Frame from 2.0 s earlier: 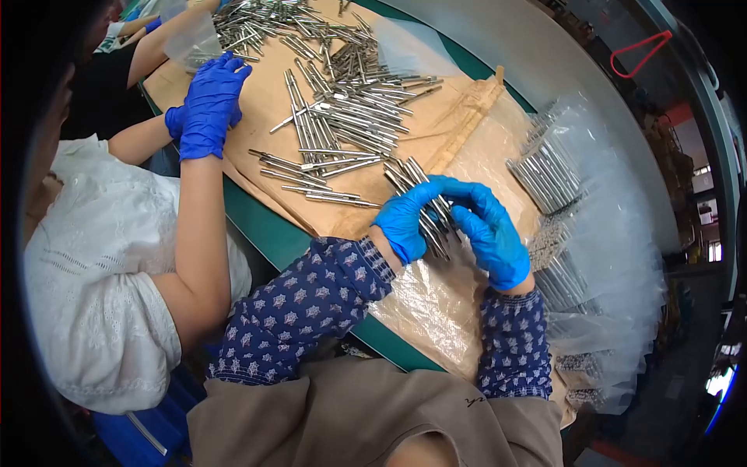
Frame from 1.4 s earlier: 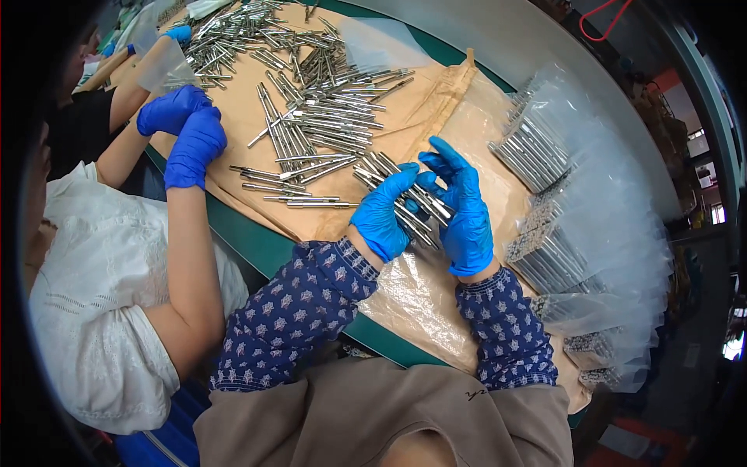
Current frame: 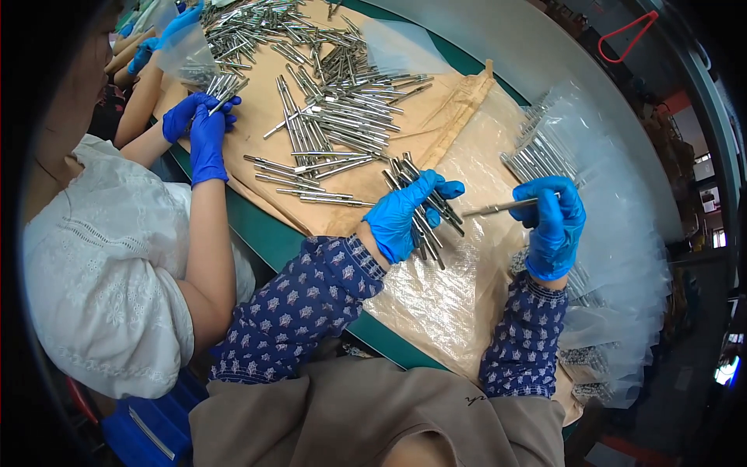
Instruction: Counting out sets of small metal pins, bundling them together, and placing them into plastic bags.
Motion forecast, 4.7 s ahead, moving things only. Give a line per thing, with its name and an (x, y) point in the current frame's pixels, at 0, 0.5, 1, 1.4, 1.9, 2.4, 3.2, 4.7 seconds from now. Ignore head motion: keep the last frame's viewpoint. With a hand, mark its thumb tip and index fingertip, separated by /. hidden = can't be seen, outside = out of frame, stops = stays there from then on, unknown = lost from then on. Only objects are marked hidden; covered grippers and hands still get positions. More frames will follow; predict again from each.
bundle of metal pins: (423, 210) (429, 219) (438, 191) (443, 218) (434, 237) (424, 208) (428, 241) (510, 300)
single metal pin: hidden hidden hidden hidden (340, 173) (405, 111) hidden hidden
left hand: (428, 173)/(441, 178) (439, 193)/(448, 188) (426, 205)/(448, 203) (454, 198)/(457, 197) (459, 238)/(459, 227) (440, 194)/(444, 190) (436, 228)/(451, 219) (531, 323)/(549, 312)
right hand: (540, 186)/(528, 191) (424, 165)/(434, 166) (353, 202)/(353, 196) (381, 120)/(380, 110) (351, 174)/(345, 163) (409, 128)/(402, 136) (432, 237)/(449, 200) (474, 313)/(486, 265)

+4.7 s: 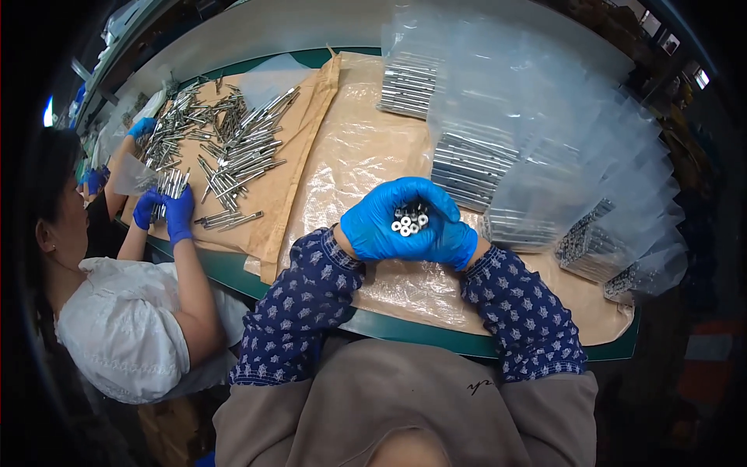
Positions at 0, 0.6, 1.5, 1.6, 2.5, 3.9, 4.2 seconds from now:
bundle of metal pins: (410, 221) (418, 222) (405, 222) (406, 222) (417, 209) (417, 231) (424, 234)
left hand: (437, 232)/(449, 211) (438, 223)/(451, 198) (432, 234)/(445, 212) (434, 233)/(448, 207) (443, 212)/(454, 178) (444, 245)/(452, 208) (447, 247)/(450, 214)
right hand: (392, 250)/(381, 201) (390, 247)/(380, 213) (383, 237)/(381, 199) (385, 234)/(385, 194) (396, 220)/(387, 191) (410, 256)/(400, 227) (415, 270)/(404, 232)

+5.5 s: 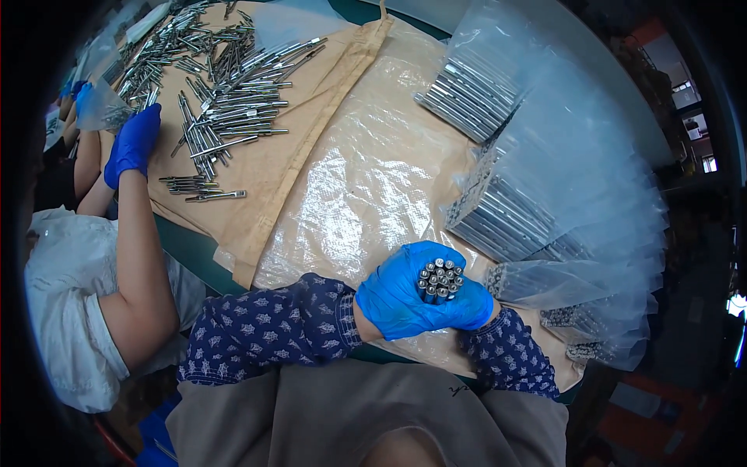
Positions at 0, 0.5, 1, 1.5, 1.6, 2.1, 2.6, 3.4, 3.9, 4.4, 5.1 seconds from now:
bundle of metal pins: (439, 281) (453, 288) (468, 300) (466, 307) (463, 307) (454, 306) (448, 302) (426, 337) (449, 269) (451, 292) (447, 289)
left hand: (458, 308)/(458, 260) (480, 322)/(469, 276) (471, 339)/(478, 299) (470, 339)/(474, 300) (469, 341)/(477, 301) (476, 324)/(486, 299) (485, 313)/(479, 300) (421, 320)/(480, 284) (443, 302)/(461, 274) (428, 309)/(459, 279) (440, 298)/(468, 279)
right hand: (407, 316)/(394, 280) (419, 323)/(407, 289) (439, 331)/(427, 298) (447, 332)/(434, 300) (446, 328)/(432, 298) (442, 323)/(427, 296) (436, 321)/(419, 295) (414, 326)/(399, 310) (496, 318)/(483, 264) (421, 299)/(424, 274) (419, 305)/(420, 264)

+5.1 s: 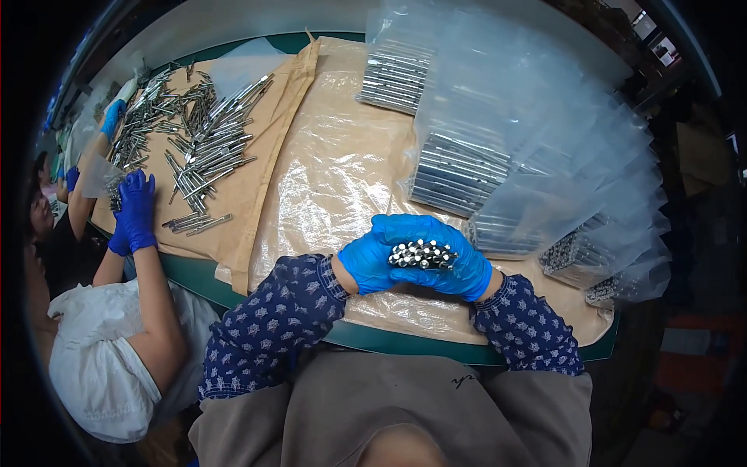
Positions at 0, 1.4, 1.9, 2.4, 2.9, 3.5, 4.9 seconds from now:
bundle of metal pins: (421, 255) (338, 209) (314, 216) (309, 214) (305, 215) (299, 211) (314, 223)
small bunch of metal pins: hidden (430, 234) (410, 248) (416, 251) (426, 252) (418, 247) hidden
left hand: (422, 268)/(442, 241) (328, 183)/(369, 164) (262, 190)/(339, 169) (253, 191)/(330, 167) (246, 197)/(325, 170) (232, 200)/(318, 164) (247, 203)/(347, 170)
right hand: (396, 275)/(384, 234) (419, 235)/(402, 209) (436, 223)/(378, 224) (458, 195)/(372, 219) (482, 201)/(377, 214) (476, 200)/(378, 213) unknown

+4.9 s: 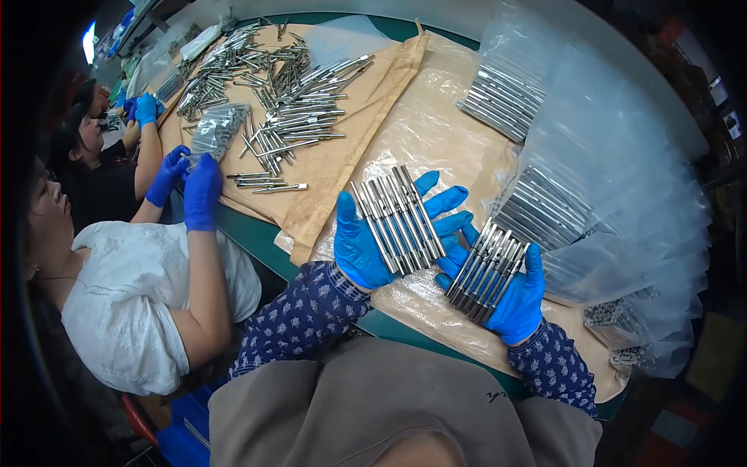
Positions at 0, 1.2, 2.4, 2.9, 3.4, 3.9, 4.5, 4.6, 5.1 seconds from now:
bundle of metal pins: (399, 221) (397, 219) hidden (391, 216) (391, 219) (395, 222) (413, 236) (427, 249) (423, 259)
small bunch of metal pins: hidden (487, 267) (483, 267) (494, 279) (498, 277) (509, 262) (541, 274) (500, 308) hidden

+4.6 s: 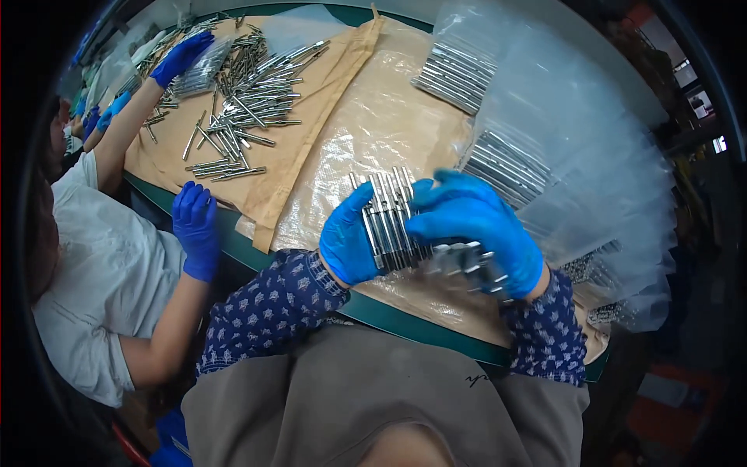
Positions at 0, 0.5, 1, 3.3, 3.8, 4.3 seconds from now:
bundle of metal pins: (389, 219) (385, 229) (450, 234) (590, 272) (601, 177) hidden
clear plastic bag of pins: (560, 228) (560, 228) (560, 228) hidden (558, 246) (543, 245)
left hand: (363, 179)/(420, 184) (380, 200)/(407, 193) (456, 250)/(468, 218) (546, 225)/(578, 204) (548, 228)/(560, 221) (556, 225)/(556, 224)
right hand: (443, 250)/(419, 208) (414, 259)/(375, 238) (415, 252)/(427, 178) (530, 295)/(534, 279) (579, 196)/(572, 175) (559, 236)/(545, 222)

